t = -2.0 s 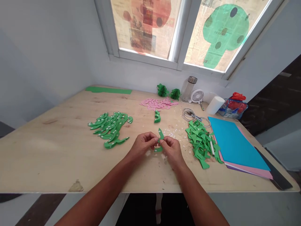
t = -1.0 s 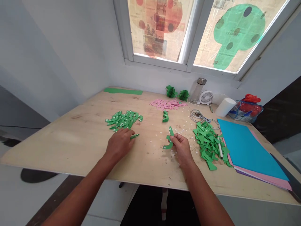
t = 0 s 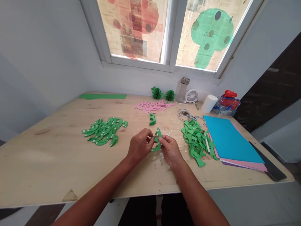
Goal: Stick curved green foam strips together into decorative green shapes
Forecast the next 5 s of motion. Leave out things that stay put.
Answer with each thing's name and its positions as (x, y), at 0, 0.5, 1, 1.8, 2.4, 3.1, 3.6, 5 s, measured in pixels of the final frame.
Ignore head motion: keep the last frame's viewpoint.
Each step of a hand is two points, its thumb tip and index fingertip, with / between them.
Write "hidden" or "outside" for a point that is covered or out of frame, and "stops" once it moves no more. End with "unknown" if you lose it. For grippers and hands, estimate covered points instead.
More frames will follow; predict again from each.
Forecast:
curved green foam strip: (159, 141) (160, 139) (165, 137) (165, 136) (160, 138) (161, 137) (161, 138) (158, 137)
curved green foam strip: (154, 136) (155, 145) (161, 141) (160, 141) (156, 138) stops
left hand: (154, 138)/(152, 140) (158, 141)/(155, 141) (162, 141)/(164, 141) (159, 142)/(157, 144) (157, 136)/(154, 138) (156, 135)/(156, 137) (155, 136)/(153, 137) (157, 136)/(155, 139)
right hand: (158, 139)/(158, 140) (159, 138)/(159, 140) (164, 134)/(165, 137) (165, 135)/(164, 134) (159, 138)/(158, 138) (160, 137)/(160, 139) stops

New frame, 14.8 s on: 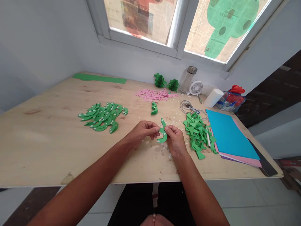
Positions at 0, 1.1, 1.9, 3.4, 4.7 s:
curved green foam strip: (163, 131) (162, 131) (162, 131) (162, 130) (159, 126)
curved green foam strip: (163, 131) (162, 131) (162, 131) (161, 130) (159, 126)

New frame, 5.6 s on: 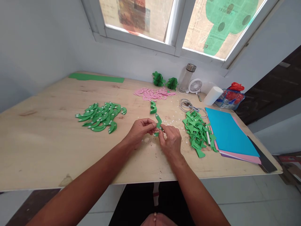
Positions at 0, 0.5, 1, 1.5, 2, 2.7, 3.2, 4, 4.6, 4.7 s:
curved green foam strip: (159, 125) (159, 125) (161, 129) (161, 132) (162, 134) (162, 137) (162, 137) stops
curved green foam strip: (159, 125) (159, 125) (161, 129) (161, 132) (161, 134) (162, 137) (162, 137) stops
left hand: (158, 125)/(157, 128) (158, 125)/(157, 127) (160, 128)/(158, 131) (161, 132)/(159, 135) (161, 134)/(158, 137) (159, 136)/(157, 139) (160, 137)/(157, 140) (161, 139)/(159, 141) stops
right hand: (160, 131)/(158, 128) (163, 129)/(160, 125) (165, 127)/(160, 128) (165, 127)/(162, 131) (165, 128)/(163, 131) (165, 130)/(165, 128) (166, 130)/(163, 131) (163, 131)/(164, 126) (161, 133)/(161, 131) (161, 134)/(160, 130)

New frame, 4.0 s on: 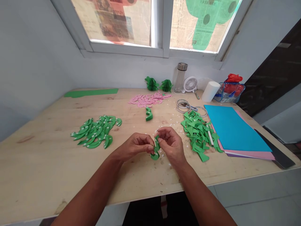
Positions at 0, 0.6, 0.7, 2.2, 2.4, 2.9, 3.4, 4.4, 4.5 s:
left hand: (155, 149)/(153, 151) (154, 149)/(153, 152) (155, 149)/(154, 152) (154, 149)/(153, 152) (154, 150)/(153, 151) (155, 149)/(153, 151) (155, 143)/(154, 145) stops
right hand: (157, 140)/(158, 133) (155, 142)/(154, 139) (155, 143)/(154, 139) (155, 141)/(155, 140) (157, 139)/(156, 138) (164, 131)/(163, 132) (165, 131)/(159, 133) (159, 133)/(154, 133) (159, 134)/(155, 133)

